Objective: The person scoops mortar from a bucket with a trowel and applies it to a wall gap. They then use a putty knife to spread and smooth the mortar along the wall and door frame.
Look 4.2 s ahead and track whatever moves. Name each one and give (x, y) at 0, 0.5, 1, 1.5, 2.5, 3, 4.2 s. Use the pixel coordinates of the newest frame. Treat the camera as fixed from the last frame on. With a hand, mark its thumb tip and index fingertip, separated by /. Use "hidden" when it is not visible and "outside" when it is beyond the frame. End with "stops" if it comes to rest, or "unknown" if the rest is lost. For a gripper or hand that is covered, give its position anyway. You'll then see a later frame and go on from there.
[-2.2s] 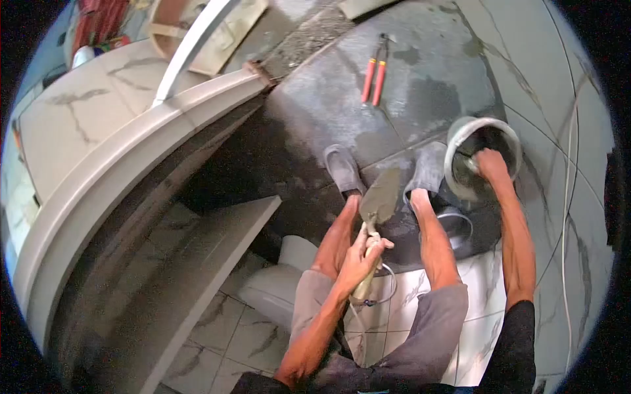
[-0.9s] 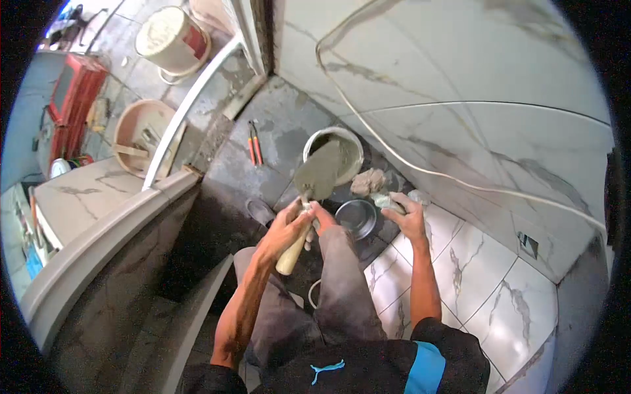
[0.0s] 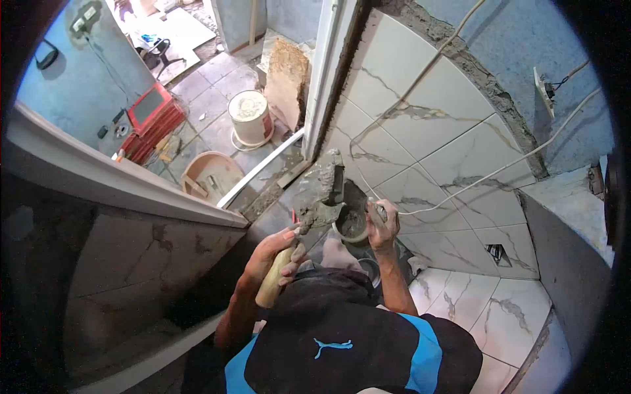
wooden-handled trowel: (304, 222) (268, 243) (272, 234) (235, 217) (246, 190) (269, 129) (292, 90)
yellow-handled putty knife: (371, 205) (330, 199) (332, 199) (344, 173) (338, 126) (361, 65) (323, 77)
left hand: (289, 231)/(306, 225) (267, 242)/(276, 251) (270, 235)/(282, 243) (236, 225)/(246, 229) (255, 216)/(252, 209) (278, 150)/(267, 139) (305, 106)/(283, 92)
right hand: (370, 212)/(371, 201) (334, 203)/(330, 201) (340, 201)/(336, 200) (343, 186)/(345, 174) (337, 137)/(342, 115) (376, 77)/(375, 60) (332, 72)/(330, 89)

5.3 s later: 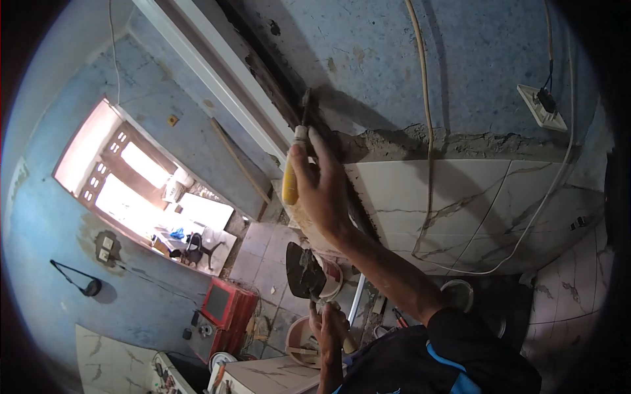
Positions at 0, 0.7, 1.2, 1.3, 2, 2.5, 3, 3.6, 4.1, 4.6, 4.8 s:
wooden-handled trowel: (313, 294) (311, 301) (316, 300) (315, 300) (313, 302) (310, 303) (310, 305) (312, 307) (325, 309) (330, 303) (318, 297)
yellow-handled putty knife: (299, 143) (271, 143) (345, 145) (346, 141) (328, 105) (319, 103) (321, 76) (334, 83) (352, 257) (384, 261) (387, 255)
left hand: (327, 305)/(317, 296) (324, 312)/(318, 305) (329, 310)/(320, 300) (328, 310)/(321, 301) (326, 312)/(319, 303) (321, 313)/(317, 304) (321, 314)/(318, 307) (324, 315)/(321, 310) (316, 322)/(328, 306) (318, 320)/(335, 308) (313, 317)/(322, 301)
right hand: (295, 149)/(302, 132) (262, 139)/(278, 133) (349, 138)/(343, 144) (348, 131)/(345, 142) (323, 92)/(331, 99) (309, 93)/(319, 100) (309, 63)/(321, 72) (338, 82)/(333, 79) (363, 266)/(350, 252) (393, 270)/(381, 258) (399, 266)/(393, 249)

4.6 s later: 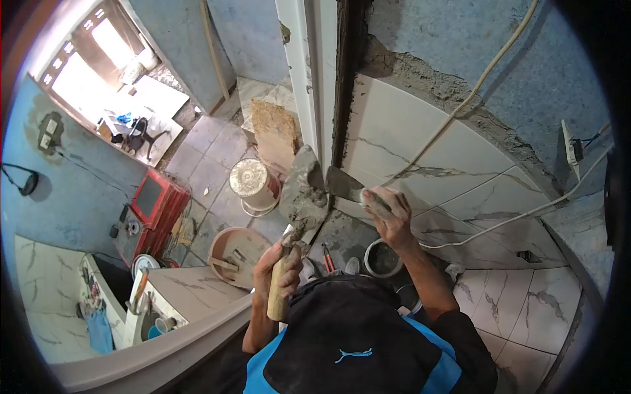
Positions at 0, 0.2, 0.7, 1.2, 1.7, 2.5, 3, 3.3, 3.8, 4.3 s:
wooden-handled trowel: (294, 227) (283, 216) (294, 215) (270, 207) (264, 224) (271, 222) (268, 225) (271, 224) (264, 228) (261, 230)
yellow-handled putty knife: (365, 196) (374, 190) (346, 211) (399, 112) outside outside (390, 13) (392, 52) (354, 35) (328, 31)
left hand: (275, 245)/(297, 235) (274, 241)/(285, 221) (301, 235)/(290, 211) (274, 226)/(275, 215) (268, 240)/(271, 237) (276, 235)/(278, 233) (274, 239)/(274, 234) (277, 237)/(277, 234) (270, 242)/(270, 240) (265, 242)/(267, 239)
right hand: (369, 209)/(366, 192) (382, 207)/(384, 186) (361, 230)/(344, 209) (417, 128)/(399, 134) outside (418, 13)/outside (401, 28)/(399, 11) (402, 66)/(394, 53) (348, 43)/(368, 36) (322, 28)/(339, 27)

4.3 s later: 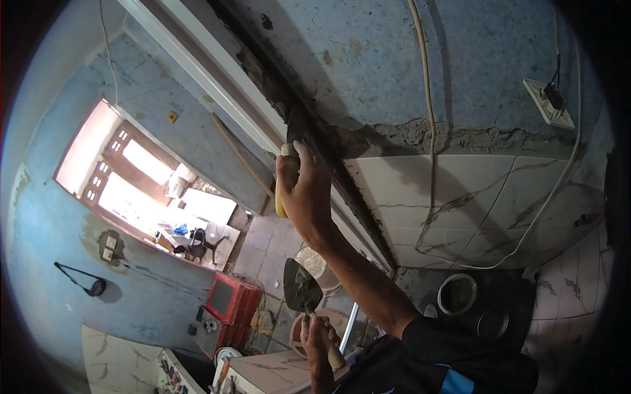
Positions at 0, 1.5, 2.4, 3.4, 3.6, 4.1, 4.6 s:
yellow-handled putty knife: (288, 156) (344, 119) (324, 95) (308, 171) (297, 167) (352, 184) (331, 141)
right hand: (281, 158)/(296, 146) (356, 124)/(348, 109) (337, 102)/(332, 88) (304, 172)/(316, 156) (291, 165)/(306, 151) (352, 191)/(353, 176) (340, 154)/(334, 134)

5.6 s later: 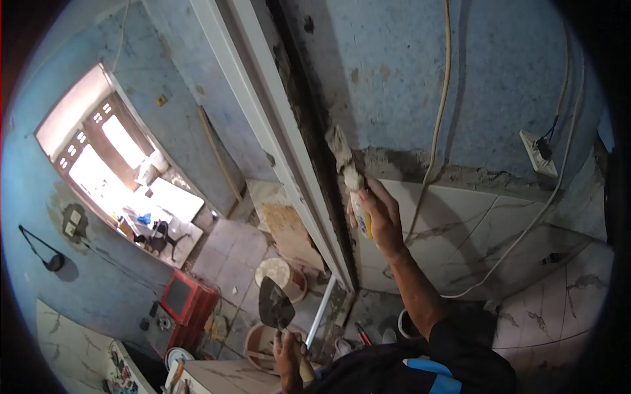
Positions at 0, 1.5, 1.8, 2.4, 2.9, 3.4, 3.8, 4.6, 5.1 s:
wooden-handled trowel: (280, 326) (309, 300) (316, 300) (308, 299) (312, 306) (287, 298) (278, 296) (273, 294) (272, 298)
yellow-handled putty knife: (353, 180) (355, 282) (350, 282) (395, 221) (422, 148) (318, 13) (263, 3) (307, 19) (342, 15)
left hand: (287, 334)/(286, 329) (329, 318)/(303, 302) (340, 319)/(301, 306) (335, 315)/(304, 305) (337, 317)/(311, 308) (304, 310)/(284, 301) (292, 308)/(276, 301) (288, 304)/(273, 293) (290, 307)/(276, 298)
right hand: (361, 192)/(350, 179) (368, 287)/(369, 276) (362, 286)/(362, 277) (429, 225)/(408, 228) (473, 165)/(434, 145) (319, 17)/outside (262, 17)/(256, 3) (311, 41)/(302, 18) (363, 25)/(359, 3)

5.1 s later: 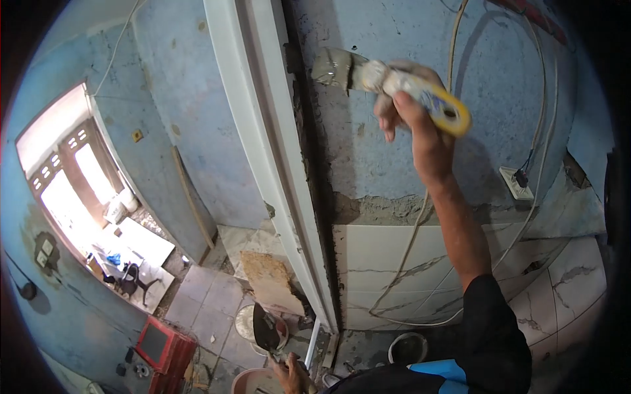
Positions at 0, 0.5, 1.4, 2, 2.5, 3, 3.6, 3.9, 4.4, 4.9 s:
yellow-handled putty knife: (385, 81) (363, 51) (381, 48) (365, 44) (373, 57) (371, 60) (356, 127) (384, 120) (346, 91) (255, 134)
left hand: (291, 354)/(275, 347) (295, 358)/(275, 353) (297, 356)/(280, 353) (295, 358)/(277, 355) (297, 358)/(281, 355) (295, 361)/(275, 357) stops
right hand: (406, 94)/(398, 71) (390, 55)/(372, 57) (395, 57)/(379, 56) (368, 49)/(359, 54) (379, 62)/(368, 63) (385, 70)/(374, 66) (369, 147)/(363, 124) (396, 142)/(387, 117) (327, 100)/(336, 74) (246, 145)/(253, 118)

